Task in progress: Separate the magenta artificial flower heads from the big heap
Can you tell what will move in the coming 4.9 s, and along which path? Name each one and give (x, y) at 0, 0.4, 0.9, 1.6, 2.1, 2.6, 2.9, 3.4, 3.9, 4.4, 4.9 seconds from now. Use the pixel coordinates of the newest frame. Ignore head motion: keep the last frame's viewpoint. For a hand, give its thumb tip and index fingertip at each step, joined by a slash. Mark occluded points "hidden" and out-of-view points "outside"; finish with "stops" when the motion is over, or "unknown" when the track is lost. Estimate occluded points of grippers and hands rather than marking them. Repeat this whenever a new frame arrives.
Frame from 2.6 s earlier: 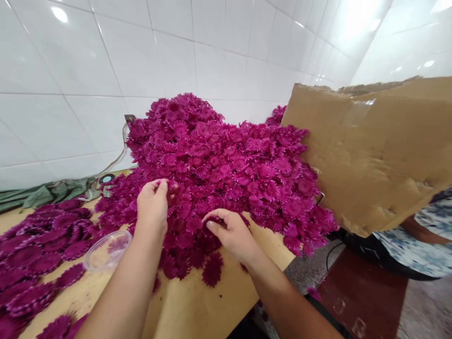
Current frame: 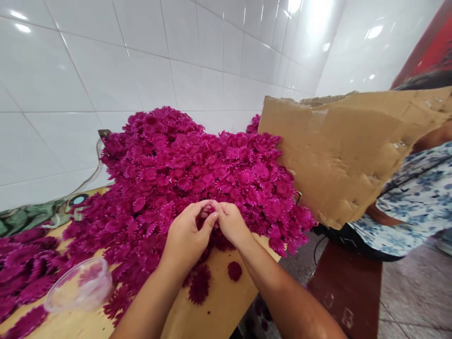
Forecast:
stack of magenta flower heads: (210, 210) (208, 215) (214, 213) (222, 217) (217, 215) (227, 217) (219, 219) (231, 229) (226, 220) (227, 227) (227, 226)
left hand: (213, 214)/(213, 205) (189, 197)/(188, 201) (208, 207)/(210, 204) (186, 200)/(191, 191) (212, 206)/(214, 211) (197, 204)/(200, 199) (224, 220)/(225, 213) (193, 200)/(190, 190) (234, 227)/(233, 209) (198, 199)/(200, 199) (228, 226)/(231, 226)
right hand: (210, 204)/(213, 218) (199, 221)/(202, 221) (216, 202)/(223, 218) (216, 213)/(221, 223) (218, 208)/(219, 222) (220, 214)/(224, 222) (223, 207)/(228, 224) (222, 228)/(223, 228) (226, 211)/(226, 226) (223, 223)/(225, 234) (228, 215)/(231, 230)

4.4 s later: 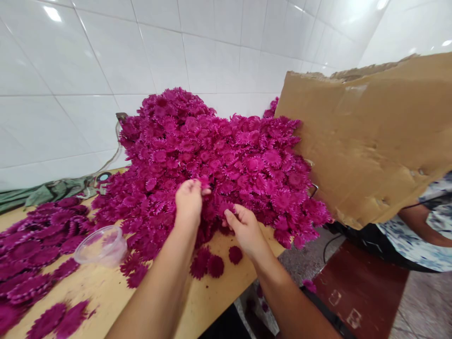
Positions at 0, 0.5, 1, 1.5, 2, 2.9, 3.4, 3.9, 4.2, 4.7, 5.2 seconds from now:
stack of magenta flower heads: (229, 213) (229, 212) (233, 215) (235, 212) (235, 228) (229, 216) (230, 218) (226, 220) (237, 217) (230, 217) (237, 220)
left hand: (202, 182)/(205, 183) (230, 212)/(233, 212) (196, 190)/(198, 178) (239, 212)/(241, 206) (199, 181)/(200, 179) (219, 201)/(221, 206) (226, 213)/(231, 208) (217, 203)/(219, 206) (195, 192)/(198, 179) (231, 215)/(233, 212) (210, 198)/(217, 189)
right hand: (224, 208)/(227, 219) (230, 200)/(233, 216) (229, 211)/(231, 212) (239, 199)/(239, 216) (235, 224)/(237, 229) (228, 214)/(231, 222) (230, 213)/(231, 222) (225, 220)/(228, 225) (232, 219)/(234, 220) (231, 211)/(230, 223) (237, 217)/(242, 227)

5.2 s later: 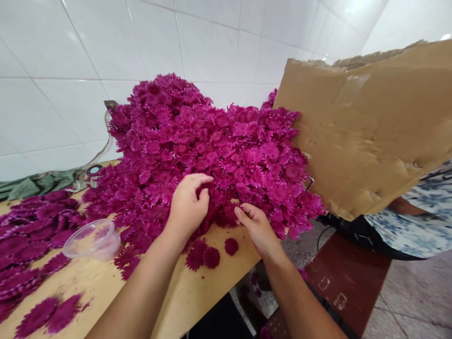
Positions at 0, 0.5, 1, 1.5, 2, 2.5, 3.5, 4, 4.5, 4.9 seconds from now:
stack of magenta flower heads: (234, 212) (227, 211) (229, 208) (232, 213) (236, 206) (238, 211) (236, 208) (255, 209) (248, 219) (236, 217)
left hand: (206, 191)/(213, 181) (217, 194)/(218, 198) (217, 199)/(224, 196) (232, 208)/(233, 211) (235, 203)/(236, 204) (227, 201)/(232, 204) (230, 191)/(217, 210) (214, 198)/(212, 186) (245, 216)/(240, 225) (246, 214)/(230, 223)
right hand: (234, 209)/(238, 219) (226, 212)/(231, 222) (231, 209)/(235, 206) (231, 206)/(237, 214) (237, 202)/(240, 209) (244, 198)/(239, 212) (236, 205)/(238, 211) (257, 200)/(257, 218) (252, 205)/(252, 222) (235, 214)/(235, 211)

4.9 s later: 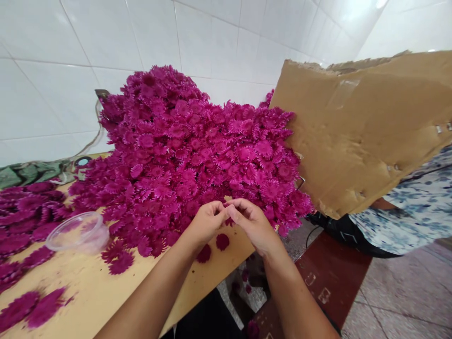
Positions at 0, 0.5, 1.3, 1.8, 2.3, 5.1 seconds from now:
stack of magenta flower heads: (228, 213) (244, 212) (232, 202) (232, 204) (228, 203) (179, 226)
left hand: (238, 209)/(222, 219) (216, 186)/(204, 201) (206, 196)/(212, 192) (232, 204)/(233, 203) (227, 195)/(213, 207) (42, 240)/(42, 250)
right hand: (227, 210)/(227, 207) (238, 208)/(238, 213) (232, 206)/(235, 198) (223, 204)/(230, 210) (225, 207)/(227, 202) (174, 232)/(179, 220)

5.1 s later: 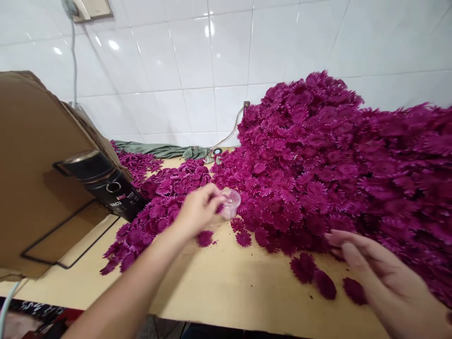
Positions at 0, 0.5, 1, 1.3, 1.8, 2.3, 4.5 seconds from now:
stack of magenta flower heads: (335, 245) (286, 237) (285, 238) (272, 256) (267, 264) (267, 264) (270, 254)
left hand: (225, 199)/(223, 205) (254, 197)/(254, 198) (230, 202)/(231, 197) (223, 204)/(227, 203) (219, 206)/(222, 210) (221, 203)/(223, 209) unknown
right hand: (327, 248)/(320, 235) (286, 233)/(283, 234) (287, 235)/(282, 236) (284, 253)/(273, 243) (224, 213)/(231, 196) (226, 207)/(228, 198) (270, 257)/(262, 253)

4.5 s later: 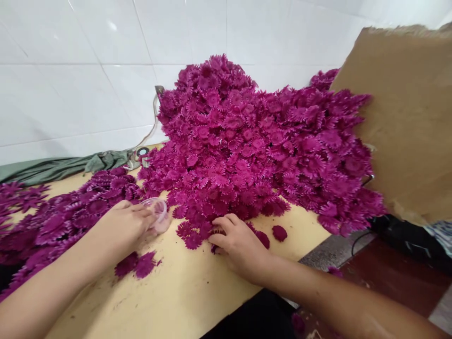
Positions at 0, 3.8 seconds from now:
right hand: (218, 244)/(212, 245) (280, 143)/(226, 139)

